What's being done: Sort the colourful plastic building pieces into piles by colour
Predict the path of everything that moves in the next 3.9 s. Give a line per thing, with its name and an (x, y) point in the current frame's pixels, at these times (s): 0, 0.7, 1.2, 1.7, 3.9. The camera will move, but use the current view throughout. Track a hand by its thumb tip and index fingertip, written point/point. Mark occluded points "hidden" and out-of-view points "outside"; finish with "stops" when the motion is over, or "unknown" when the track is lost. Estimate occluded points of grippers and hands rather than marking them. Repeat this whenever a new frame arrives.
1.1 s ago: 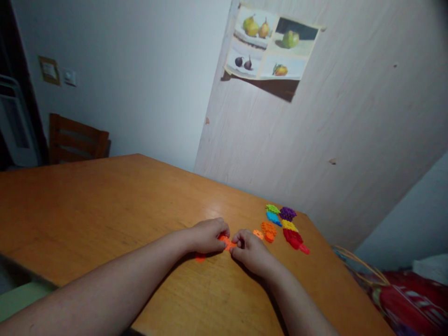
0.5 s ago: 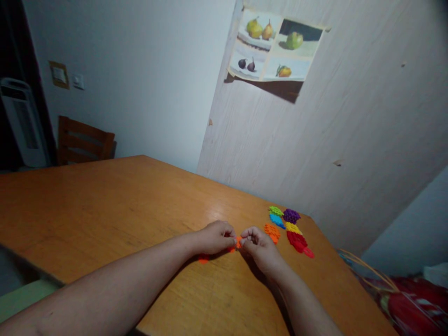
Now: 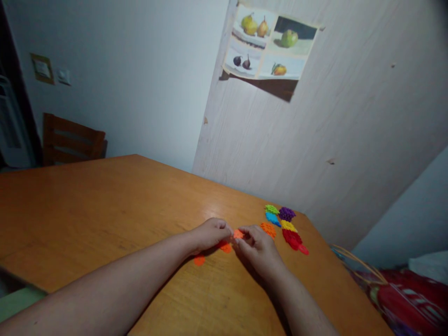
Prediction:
orange plastic disc: (238, 234) (271, 236) hidden hidden hidden
left hand: (232, 236)/(228, 239) (230, 227)/(228, 230) (224, 234)/(223, 234) (221, 235)/(222, 231) (221, 221)/(219, 221)
right hand: (240, 241)/(239, 233) (271, 237)/(272, 236) (247, 237)/(245, 237) (234, 241)/(233, 236) unknown

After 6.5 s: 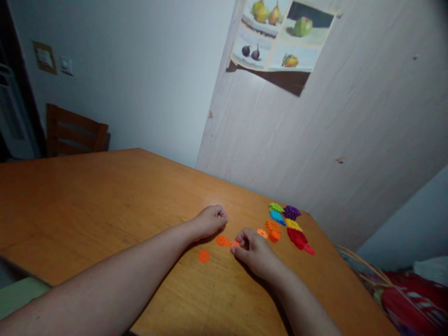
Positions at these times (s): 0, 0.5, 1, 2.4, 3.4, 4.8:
orange plastic disc: (235, 245) (277, 233) hidden hidden hidden hidden
orange plastic disc: (221, 241) (221, 241) (221, 241) (235, 233) hidden hidden
orange plastic disc: (226, 243) (226, 243) (226, 243) (226, 243) (226, 243) (251, 230)
left hand: (225, 224)/(225, 223) (226, 223)/(225, 223) (224, 222)/(224, 222) (233, 231)/(230, 221) (226, 231)/(227, 229) (233, 231)/(228, 233)
right hand: (236, 248)/(239, 246) (281, 230)/(282, 234) unknown

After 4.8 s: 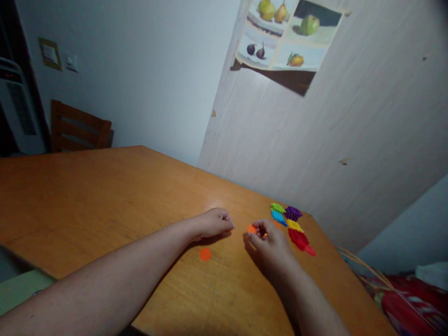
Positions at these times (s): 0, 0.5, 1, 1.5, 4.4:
left hand: (234, 230)/(229, 232) (233, 228)/(228, 228) (231, 223)/(227, 221) (229, 218)/(226, 217) (225, 212)/(222, 214)

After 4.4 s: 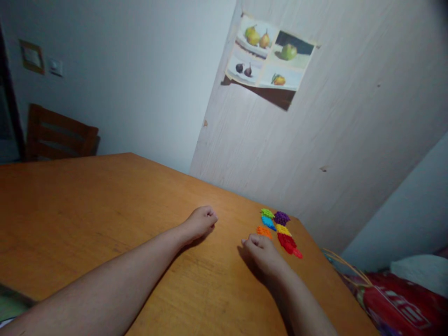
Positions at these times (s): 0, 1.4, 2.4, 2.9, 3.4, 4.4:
left hand: (218, 219)/(214, 222) (211, 244)/(209, 237) (215, 245)/(210, 240) (210, 242)/(208, 242) (211, 253)/(207, 250) (213, 274)/(207, 264)

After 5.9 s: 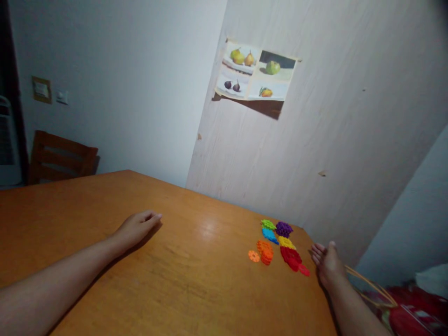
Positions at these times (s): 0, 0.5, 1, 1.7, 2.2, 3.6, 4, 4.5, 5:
pale orange snowflake disc: (254, 256) (254, 256) (254, 256) (189, 253) (169, 251) (144, 245) stops
pile of green plastic pieces: (269, 224) (269, 224) (245, 219) (175, 207) (126, 197) stops
pile of purple plastic pieces: (283, 229) (283, 229) (256, 224) (185, 212) (150, 209) (152, 211) (157, 211) (161, 211) (156, 209)
pile of blue plastic pieces: (270, 234) (270, 234) (250, 232) (179, 220) (144, 219) (146, 220) hidden hidden hidden
pile of yellow plastic pieces: (286, 243) (286, 243) (261, 239) (190, 224) (156, 221) (163, 221) (163, 221) (169, 221) (165, 217)
pile of red plastic pieces: (291, 258) (291, 258) (266, 251) (195, 242) (167, 238) (173, 241) (171, 236) (165, 232) (156, 234)
pile of orange plastic pieces: (265, 250) (265, 250) (253, 247) (188, 237) (163, 234) (162, 232) (162, 232) (156, 231) (152, 234)
right hand: (331, 245)/(313, 244) (295, 219)/(282, 223) (257, 214)/(251, 219) (186, 201)/(185, 207) (160, 198)/(162, 202) (180, 279)/(190, 239) (170, 280)/(180, 239) (166, 236)/(169, 230) (164, 208)/(166, 212)

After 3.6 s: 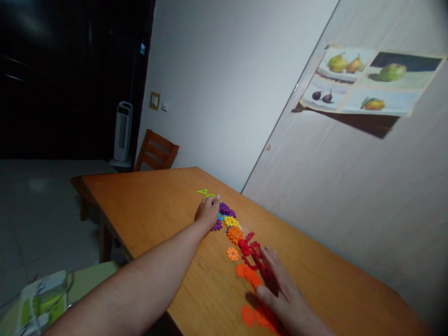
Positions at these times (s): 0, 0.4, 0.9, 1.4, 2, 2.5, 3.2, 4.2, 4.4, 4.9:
pile of red plastic pieces: (252, 250) (247, 243) (240, 237) (241, 239) (244, 237) (247, 237) (238, 227) (236, 239) (236, 239) (246, 243)
pile of orange plastic pieces: (235, 235) (235, 235) (229, 231) (228, 233) (230, 236) (229, 236) (225, 236) stops
left hand: (219, 197)/(219, 203) (226, 215)/(222, 208) (226, 217)/(226, 211) (231, 211)/(227, 213) (231, 210)/(226, 214) (230, 211)/(225, 215) (228, 209)/(226, 216) (232, 211)/(226, 214) (234, 222)/(227, 211) (230, 220)/(230, 206)
right hand: (258, 291)/(261, 251) (244, 285)/(249, 246) (236, 239)/(236, 233) (239, 212)/(237, 215) (240, 243)/(244, 235) (242, 242)/(252, 229) (236, 217)/(238, 218) (232, 263)/(241, 234) (235, 246)/(237, 233) (254, 235)/(254, 227)

